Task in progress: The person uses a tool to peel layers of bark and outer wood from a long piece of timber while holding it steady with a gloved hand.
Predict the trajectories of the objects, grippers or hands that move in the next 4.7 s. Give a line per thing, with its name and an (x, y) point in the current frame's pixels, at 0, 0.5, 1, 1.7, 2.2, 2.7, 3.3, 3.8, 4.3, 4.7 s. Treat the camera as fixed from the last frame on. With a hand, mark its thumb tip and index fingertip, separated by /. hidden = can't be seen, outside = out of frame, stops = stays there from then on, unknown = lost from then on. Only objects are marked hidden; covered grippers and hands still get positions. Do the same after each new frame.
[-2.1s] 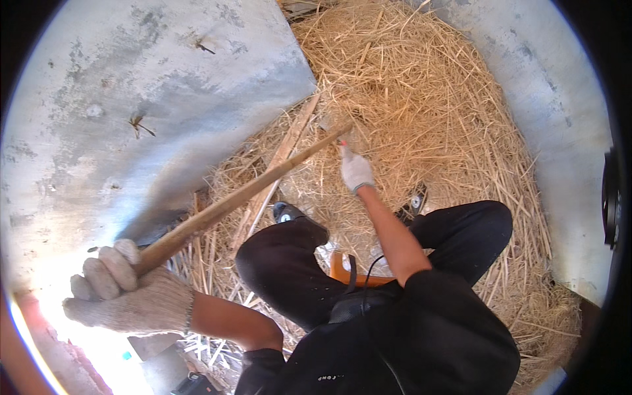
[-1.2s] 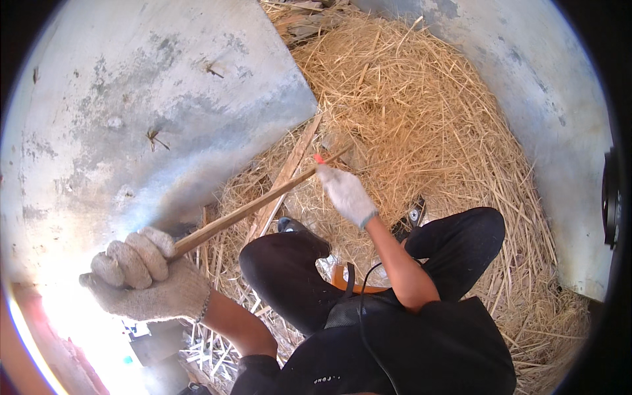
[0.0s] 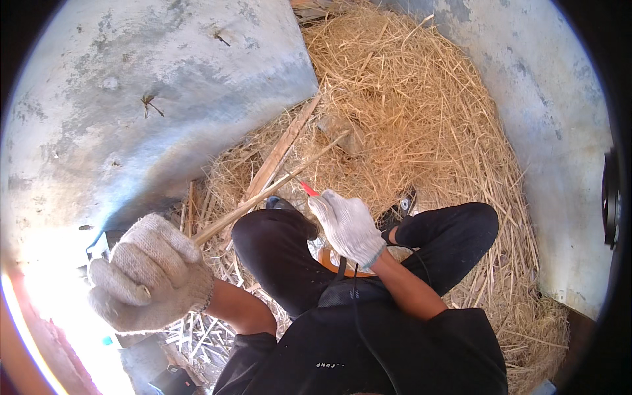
long thin wooden stick: (269, 191) (273, 190) (261, 212) (277, 247) (299, 249) (284, 235) (292, 200) (288, 187) (280, 186) (279, 188)
red-handled knife: (308, 190) (317, 188) (315, 176) (336, 163) (359, 163) (323, 177) (335, 182) (354, 161) (364, 179) (338, 165)
left hand: (95, 291)/(145, 296) (118, 318)/(157, 311) (120, 314)/(164, 313) (166, 362)/(195, 335) (192, 382)/(224, 347) (173, 346)/(207, 326) (146, 309)/(184, 307) (110, 301)/(159, 310) (122, 227)/(84, 253) (132, 226)/(103, 226)
right hand: (322, 197)/(328, 204) (324, 195)/(332, 205) (324, 182)/(328, 208) (335, 180)/(333, 202) (353, 183)/(348, 201) (322, 206)/(323, 208) (332, 205)/(334, 203) (358, 174)/(357, 186) (361, 178)/(367, 190) (344, 172)/(353, 185)

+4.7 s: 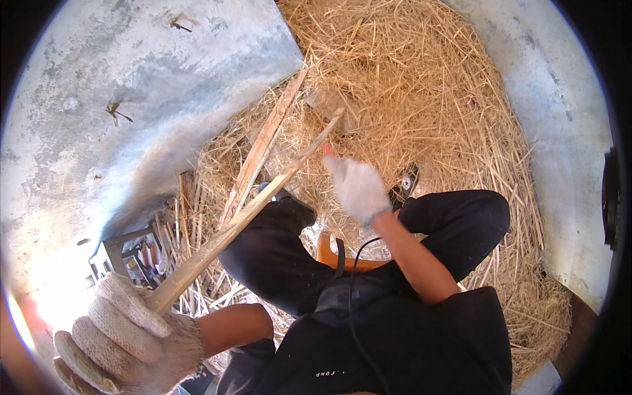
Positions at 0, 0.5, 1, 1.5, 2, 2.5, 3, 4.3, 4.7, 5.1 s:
long thin wooden stick: (251, 210) (242, 201) (240, 179) (243, 163) hidden hidden hidden hidden (254, 179) (243, 197)
red-handled knife: (328, 151) (326, 143) (332, 115) (339, 126) (348, 137) (342, 165) (335, 152) (327, 143) (351, 155) (328, 154)
left hand: (106, 282)/(74, 313) (87, 270)/(86, 292) (59, 268)/(78, 281) unknown
right hand: (334, 160)/(347, 171) (323, 154)/(327, 161) (332, 117)/(342, 131) (337, 129)/(343, 132) (345, 148)/(344, 163) (337, 174)/(343, 178) (333, 160)/(341, 166) (331, 152)/(339, 162) (348, 152)/(356, 164) (328, 168)/(331, 177)

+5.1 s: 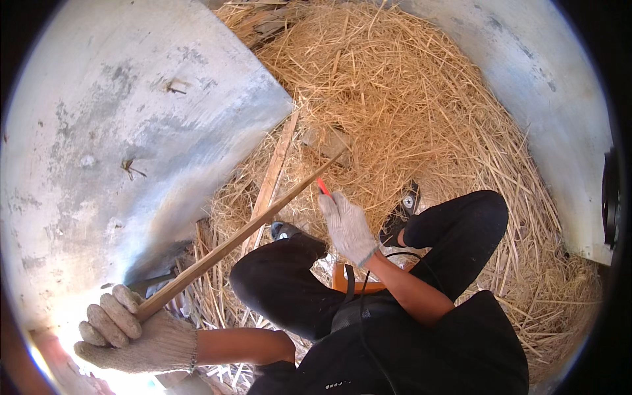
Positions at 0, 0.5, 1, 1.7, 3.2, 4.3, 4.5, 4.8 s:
long thin wooden stick: (245, 232) (246, 236) (250, 232) (239, 228) (250, 242) (251, 246) (249, 231) (259, 269)
red-handled knife: (323, 187) (331, 166) (347, 161) (343, 161) (352, 170) (332, 168) (323, 163) (350, 151)
left hand: (77, 326)/(116, 343) (80, 333)/(120, 346) (79, 333)/(119, 344) (69, 325)/(107, 336) (84, 349)/(128, 359) (90, 341)/(131, 358) (91, 330)/(127, 345) (95, 354)/(143, 368)
right hand: (323, 200)/(330, 208) (329, 176)/(339, 183) (345, 166)/(352, 174) (348, 161)/(347, 181) (350, 175)/(357, 188) (327, 179)/(334, 183) (330, 169)/(340, 176) (344, 160)/(349, 170)

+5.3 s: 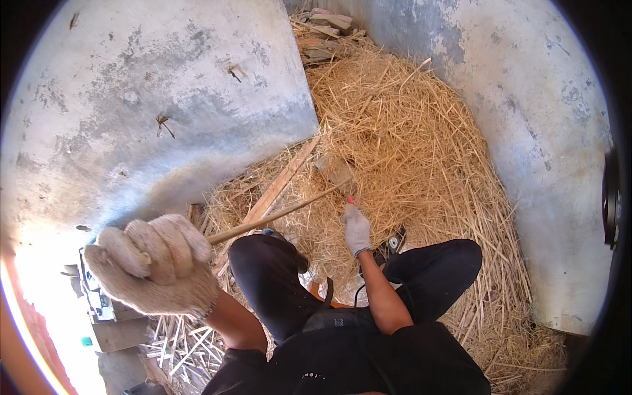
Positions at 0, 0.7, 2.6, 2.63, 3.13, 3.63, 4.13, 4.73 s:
long thin wooden stick: (276, 215) (271, 212) (254, 270) (250, 267) (257, 268) (277, 257) (286, 260) (304, 252)
red-handled knife: (351, 200) (350, 191) (352, 216) (346, 215) (350, 210) (318, 217) (328, 219) (356, 212)
left hand: (88, 254)/(137, 278) (116, 218)/(114, 240) (108, 280)/(163, 305) (108, 281)/(161, 303) (109, 289)/(163, 312) (111, 278)/(161, 311) (115, 286)/(164, 314) (117, 285)/(170, 308)
right hand: (349, 208)/(346, 209) (349, 195)/(352, 207) (346, 229)/(348, 235) (344, 228)/(344, 233) (342, 217)/(350, 229) (315, 230)/(319, 234) (323, 225)/(331, 232) (353, 215)/(359, 231)

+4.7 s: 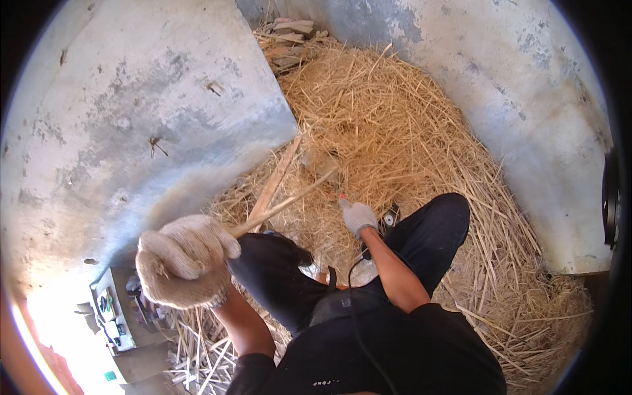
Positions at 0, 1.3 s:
long thin wooden stick: (282, 204) (264, 216)
red-handled knife: (342, 197) (294, 218)
right hand: (339, 199)/(349, 215) (294, 220)/(308, 231)

